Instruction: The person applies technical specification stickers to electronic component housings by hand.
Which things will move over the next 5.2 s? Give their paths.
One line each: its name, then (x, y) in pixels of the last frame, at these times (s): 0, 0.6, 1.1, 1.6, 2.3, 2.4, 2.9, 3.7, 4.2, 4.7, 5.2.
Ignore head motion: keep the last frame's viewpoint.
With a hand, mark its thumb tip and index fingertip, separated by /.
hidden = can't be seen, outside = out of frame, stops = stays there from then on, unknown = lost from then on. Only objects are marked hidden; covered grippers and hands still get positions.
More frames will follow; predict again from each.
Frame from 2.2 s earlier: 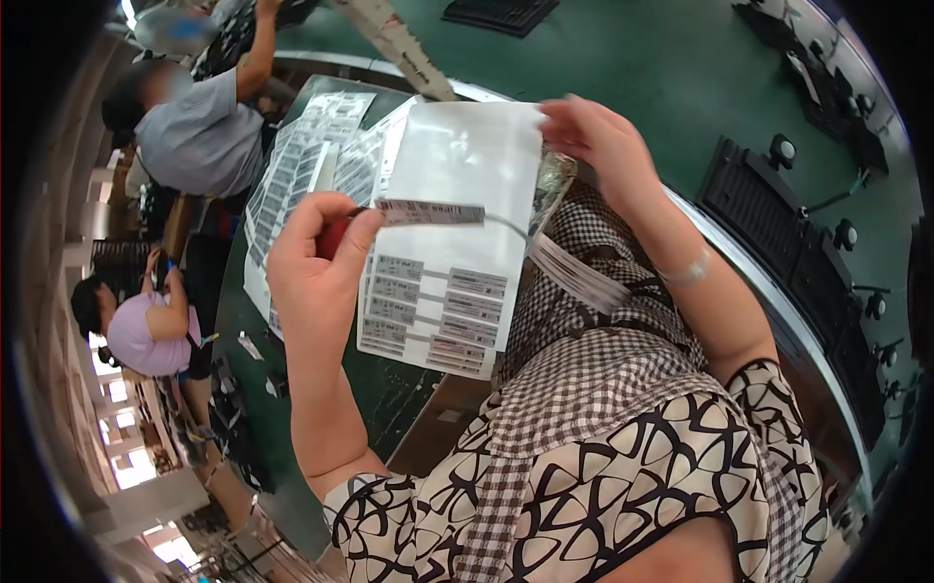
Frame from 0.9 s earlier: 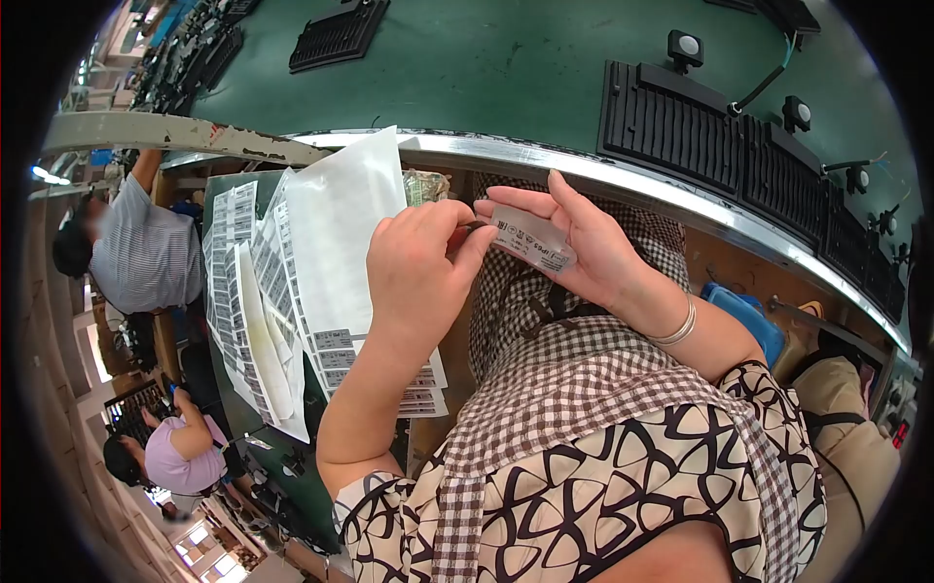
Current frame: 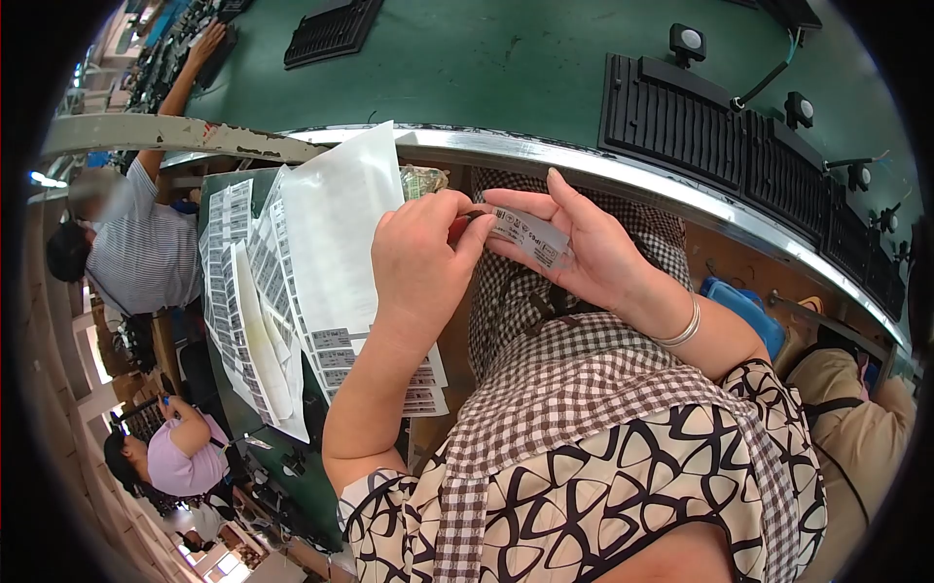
silver specification sticker: (528, 238) (488, 166) (459, 114) (506, 59) outside outside (610, 2) (594, 7) (591, 4) outside outside
black floodlight housing with sensor: (674, 117) (674, 117) (577, 87) (586, 86) (600, 74) (603, 73) (592, 88) (592, 88) (592, 88) (598, 89) (434, 2)
small red-handled tool: (461, 224) (415, 201) hidden hidden hidden hidden hidden hidden hidden hidden hidden
left hand: (486, 222)/(466, 218) (441, 188)/(436, 190) (407, 136)/(407, 140) (452, 64)/(451, 70) outside outside outside outside/(554, 1) outside (568, 46)/(547, 36) (458, 37)/(436, 10)
right hand: (553, 171)/(487, 197) (625, 163)/(604, 133) (561, 99)/(567, 64) outside outside outside (641, 22)/(633, 16) (632, 8)/(623, 5) outside/(627, 3) (636, 10)/(634, 1) (624, 69)/(626, 45)

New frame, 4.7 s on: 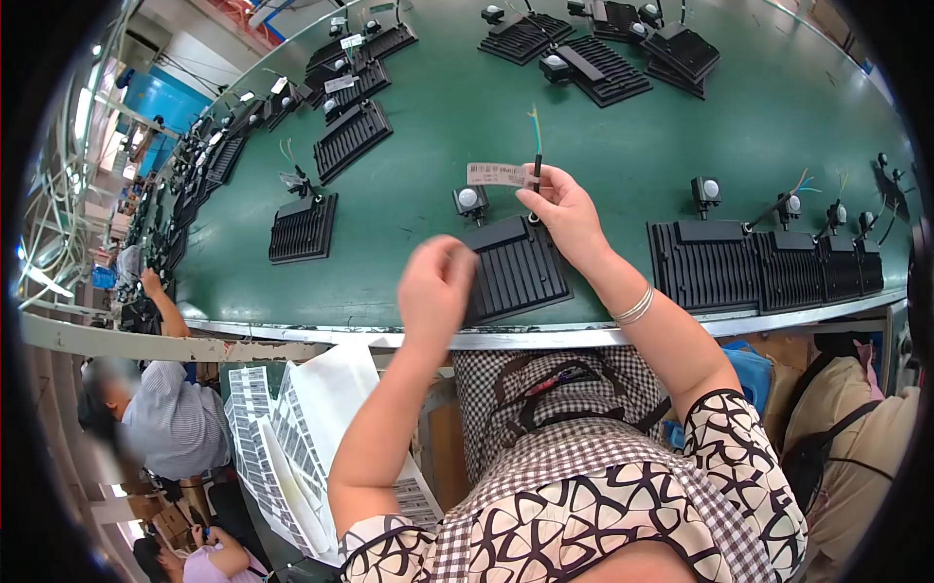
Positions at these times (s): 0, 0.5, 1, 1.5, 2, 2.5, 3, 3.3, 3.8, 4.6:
silver specification sticker: (499, 175) (387, 145) (347, 131) (350, 128) (323, 145) (334, 139) (246, 191) (246, 191) (246, 191) hidden
black floodlight housing with sensor: (511, 270) (371, 211) (355, 198) (355, 198) (355, 198) (352, 207) (291, 221) stops
small red-handled tool: hidden hidden hidden hidden hidden hidden (314, 260) (348, 326) (354, 512) (362, 479)
left hand: (471, 256)/(456, 247) (396, 247)/(373, 226) (344, 253)/(345, 248) (353, 126)/(353, 128) (347, 135)/(347, 139) (369, 186)/(348, 179) (337, 226)/(314, 221) (358, 344)/(345, 328) (332, 498)/(341, 487) (365, 478)/(345, 474)
right hand: (522, 188)/(523, 172) (525, 249)/(524, 223) (399, 165)/(416, 143) (376, 135)/(382, 132) (378, 127)/(382, 129) (396, 128)/(400, 123) (343, 152)/(341, 144) (362, 207)/(355, 184) (417, 266)/(407, 237) (387, 355)/(375, 336)

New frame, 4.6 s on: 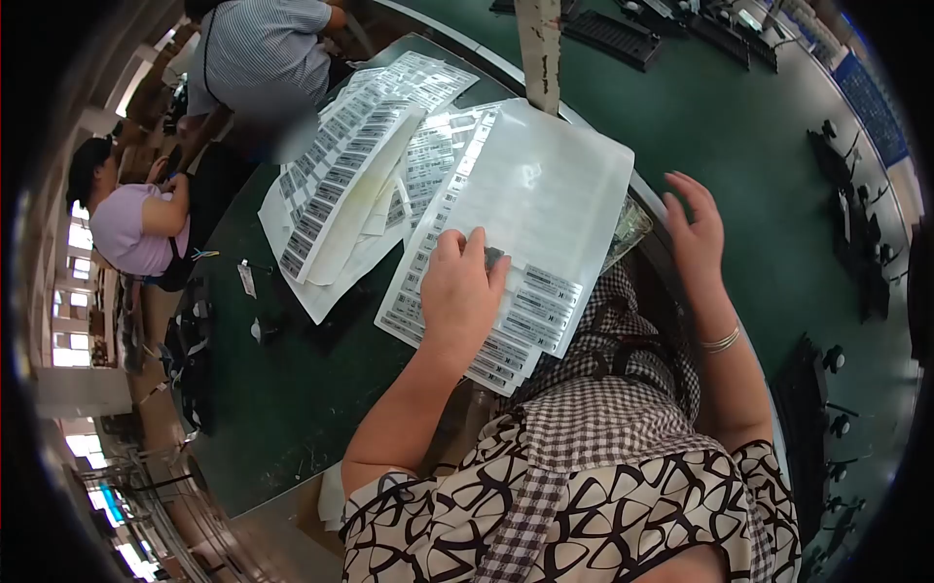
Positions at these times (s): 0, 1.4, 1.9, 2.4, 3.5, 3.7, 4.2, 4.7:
silver specification sticker: (528, 273) (456, 258) (545, 351) (533, 262) (678, 318) (675, 312) stops
small red-handled tool: (492, 258) (437, 252) (431, 252) (421, 253) (656, 279) (650, 273) stops
left hand: (499, 260)/(479, 235) (437, 256)/(425, 255) (511, 410)/(493, 395) (469, 245)/(437, 241) (669, 291)/(660, 282) (661, 284)/(655, 272) stops
right hand: (665, 201)/(669, 180) (482, 305)/(463, 258) (469, 237)/(480, 233) (674, 219)/(636, 216) (711, 282)/(671, 265) (709, 279)/(669, 261) (707, 275)/(664, 261) (706, 274)/(660, 263)

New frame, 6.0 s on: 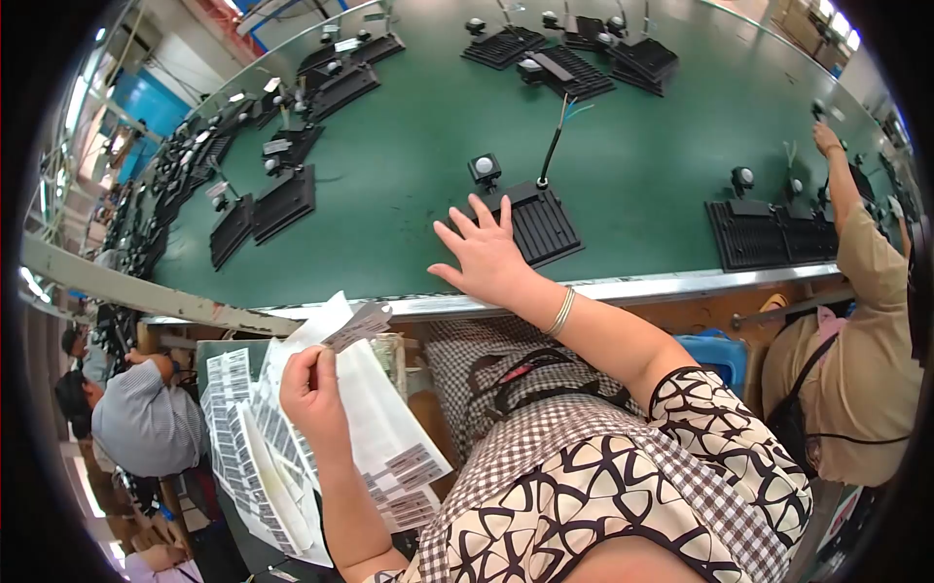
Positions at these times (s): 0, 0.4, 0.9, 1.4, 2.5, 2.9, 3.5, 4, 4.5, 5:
silver specification sticker: (358, 326) (370, 292) (381, 279) (404, 156) (479, 146) (497, 154) (477, 164) (487, 147) (478, 153) (322, 117)
black floodlight housing with sensor: (528, 226) (493, 238) (491, 232) (486, 225) (496, 229) (496, 229) (496, 229) (487, 236) (487, 238) (339, 178)
left hand: (328, 352)/(327, 356) (333, 310)/(331, 314) (342, 293)/(340, 297) (376, 168)/(380, 175) (449, 159)/(446, 167) (467, 160)/(461, 163) (451, 172)/(445, 177) (405, 177)/(405, 188) (505, 276)/(485, 236) (376, 257)/(356, 248)
right hand: (442, 265)/(447, 226) (530, 132)/(531, 132) (481, 131)/(483, 137) (471, 129)/(469, 138) (500, 158)/(497, 144) (514, 172)/(517, 137) (504, 163)/(503, 161) (506, 155)/(505, 151) (504, 157)/(501, 159) (443, 240)/(436, 200)

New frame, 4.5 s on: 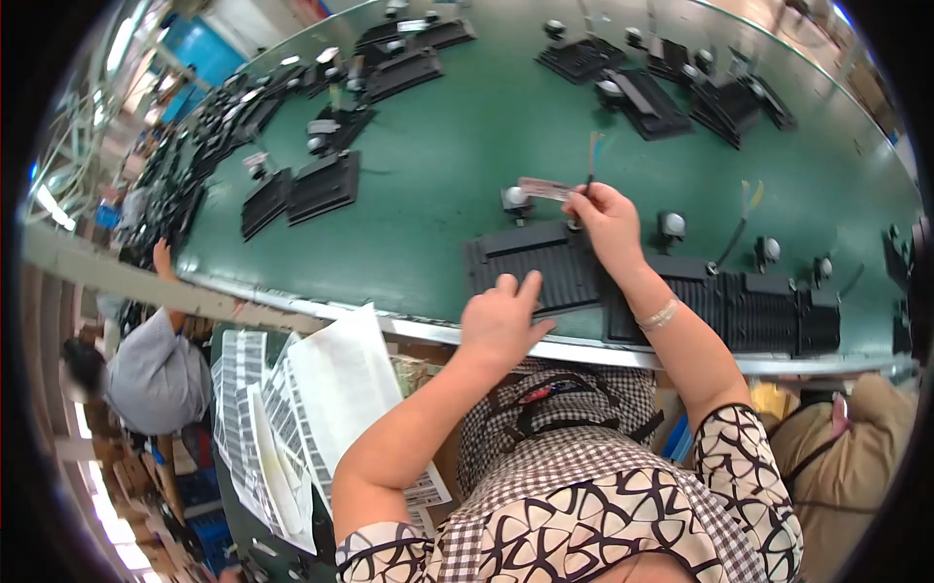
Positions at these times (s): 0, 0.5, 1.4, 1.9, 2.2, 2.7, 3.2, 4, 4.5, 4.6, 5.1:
silver specification sticker: (544, 188) (393, 108) stops
silver specification sticker: hidden hidden (344, 491) (354, 501) outside (361, 440) (490, 419) stops
black floodlight housing with sensor: (534, 271) (388, 170) stops
small red-handled tool: hidden (407, 276) (331, 495) (332, 485) (333, 476) (336, 455) (434, 432) (441, 406) (443, 403) (444, 402) hidden
white sticker backing sheet: (358, 396) (358, 396) (358, 396) (358, 396) (368, 420) (361, 411) stops
left hand: (546, 323)/(534, 278) (415, 281)/(395, 265) (331, 497)/(327, 499) (355, 508)/(345, 514) outside/(328, 576) (347, 454)/(328, 458) (449, 432)/(431, 431) (462, 402)/(444, 398) unknown
right hand: (570, 195)/(567, 195) (490, 275)/(489, 228) (379, 506)/(344, 493) (354, 495)/(336, 476) (329, 473)/(336, 462) (465, 358)/(437, 370) (490, 343)/(442, 369) (486, 353)/(443, 383) stops

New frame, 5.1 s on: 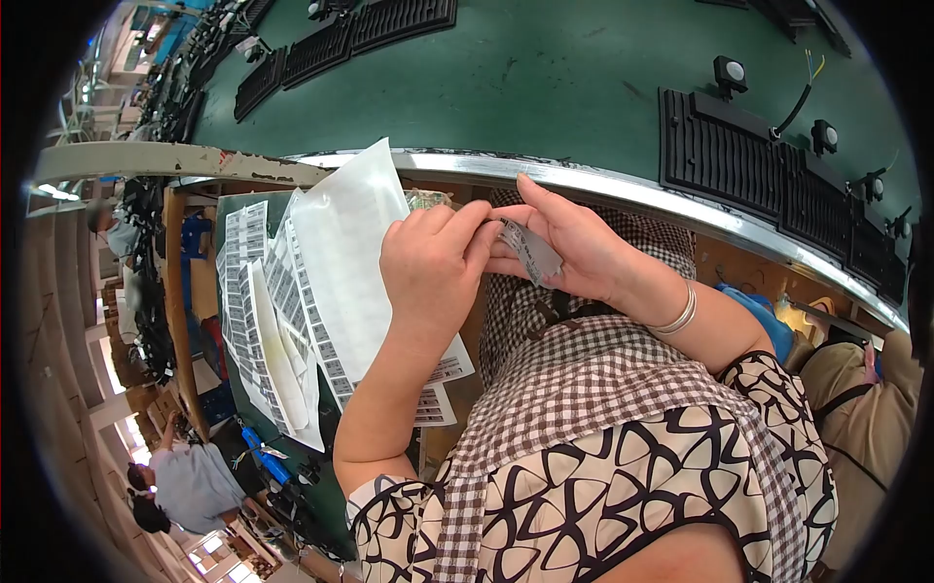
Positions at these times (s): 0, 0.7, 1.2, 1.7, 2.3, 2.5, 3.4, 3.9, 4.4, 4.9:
silver specification sticker: (531, 251) (448, 189) (445, 159) (472, 139) outside outside (571, 24) (547, 27) (544, 28) (540, 25)
black floodlight housing with sensor: (718, 149) (688, 142) (590, 108) (605, 103) (536, 93) (536, 93) (541, 105) stops
left hand: (486, 227)/(475, 213) (406, 206)/(399, 205) (400, 181)/(391, 184) (421, 157)/(414, 164) (422, 17)/(424, 26) outside (534, 20)/(524, 26) (510, 29)/(500, 37) (508, 29)/(498, 37) (503, 24)/(493, 31)
right hand: (521, 178)/(469, 224) (671, 141)/(675, 87) (668, 54)/(678, 42) outside outside outside (583, 40)/(572, 21) (566, 33)/(559, 23) (568, 28)/(570, 29) (572, 21)/(569, 23)

